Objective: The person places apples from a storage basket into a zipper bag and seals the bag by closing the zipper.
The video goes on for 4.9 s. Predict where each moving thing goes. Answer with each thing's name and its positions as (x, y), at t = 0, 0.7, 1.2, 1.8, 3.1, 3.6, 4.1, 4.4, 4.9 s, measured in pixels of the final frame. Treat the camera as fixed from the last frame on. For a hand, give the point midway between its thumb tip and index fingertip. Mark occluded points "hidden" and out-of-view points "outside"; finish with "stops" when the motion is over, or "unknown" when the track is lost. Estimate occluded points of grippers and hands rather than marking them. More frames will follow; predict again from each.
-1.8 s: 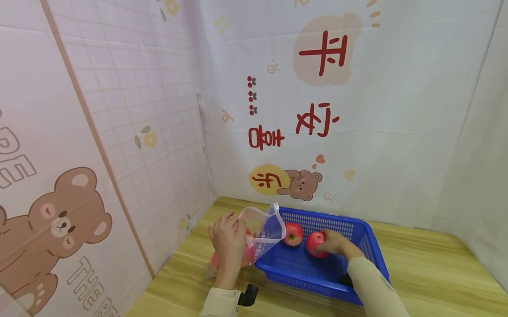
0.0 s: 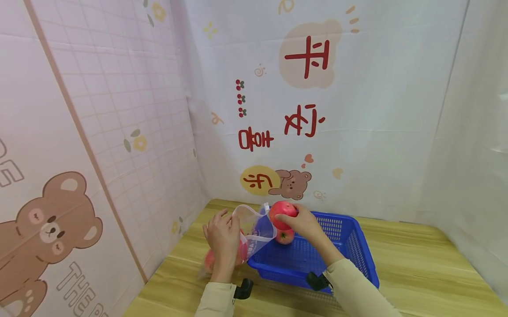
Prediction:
deep red apple: (283, 215) (263, 225) (253, 219) (251, 233) (248, 230) (248, 226) stops
right hand: (283, 212) (264, 222) (254, 216) (270, 204) (271, 219) (285, 210) (289, 209) (290, 216) (290, 229)

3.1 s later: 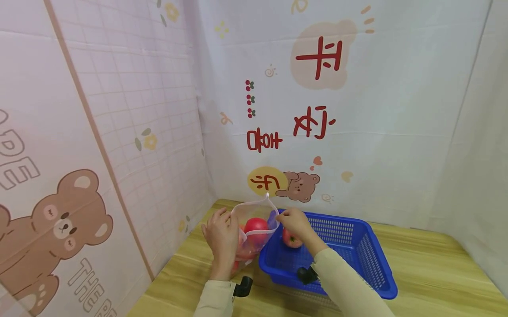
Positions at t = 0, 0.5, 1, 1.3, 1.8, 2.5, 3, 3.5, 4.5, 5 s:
red-yellow apple: (292, 238) (292, 238) (292, 238) (292, 238) (293, 232) (289, 232) (297, 227) (299, 208) hidden hidden
right hand: (279, 221) (293, 212) (297, 211) (298, 219) (297, 232) (289, 234) (300, 227) (305, 206) (263, 214) (280, 207)

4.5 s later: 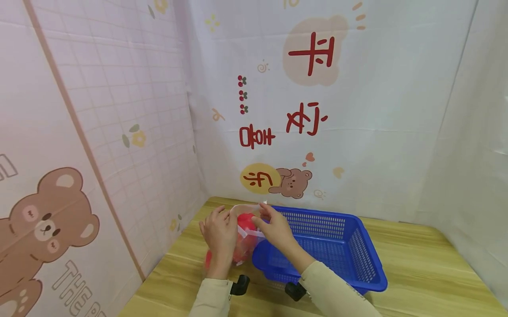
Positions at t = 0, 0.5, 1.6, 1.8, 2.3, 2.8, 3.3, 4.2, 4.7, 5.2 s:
clear zipper bag: (243, 238) (245, 237) (244, 237) (240, 238) (237, 238) (233, 234) (228, 229) (223, 229) stops
left hand: (233, 211) (232, 211) (244, 226) (249, 237) (243, 244) (216, 219) (200, 200) (198, 192) (187, 188) (192, 173)
right hand: (256, 211) (274, 204) (267, 207) (268, 208) (269, 207) (266, 205) (261, 203) (256, 209) stops

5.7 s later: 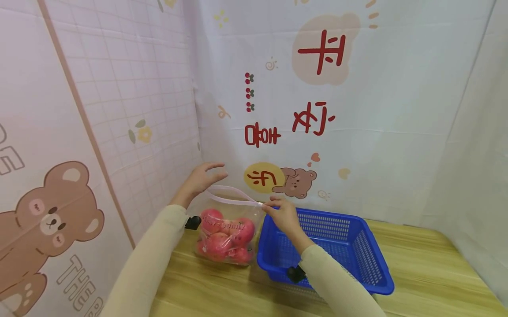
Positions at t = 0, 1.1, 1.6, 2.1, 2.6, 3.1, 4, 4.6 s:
left hand: (226, 170) (264, 205) (261, 207) (262, 209) (260, 208) (256, 207) (241, 205) (234, 205)

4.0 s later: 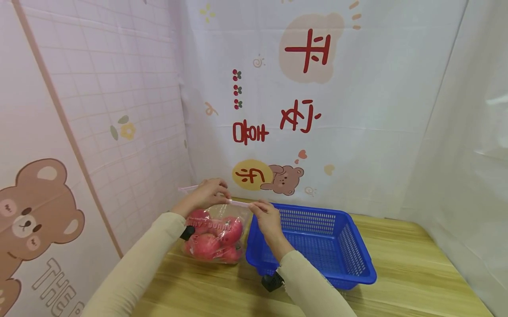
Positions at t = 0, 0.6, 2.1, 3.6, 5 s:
left hand: (229, 203) (222, 202) (197, 197) (181, 192) (168, 200)

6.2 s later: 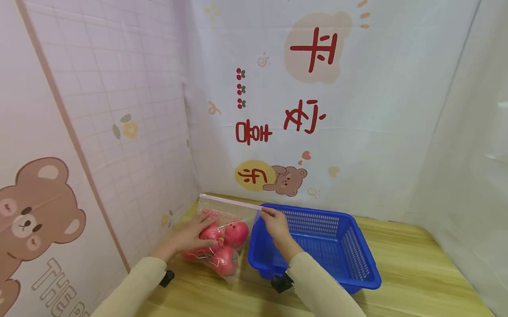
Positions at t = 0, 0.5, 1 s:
right hand: (263, 212) (272, 213) (280, 214)

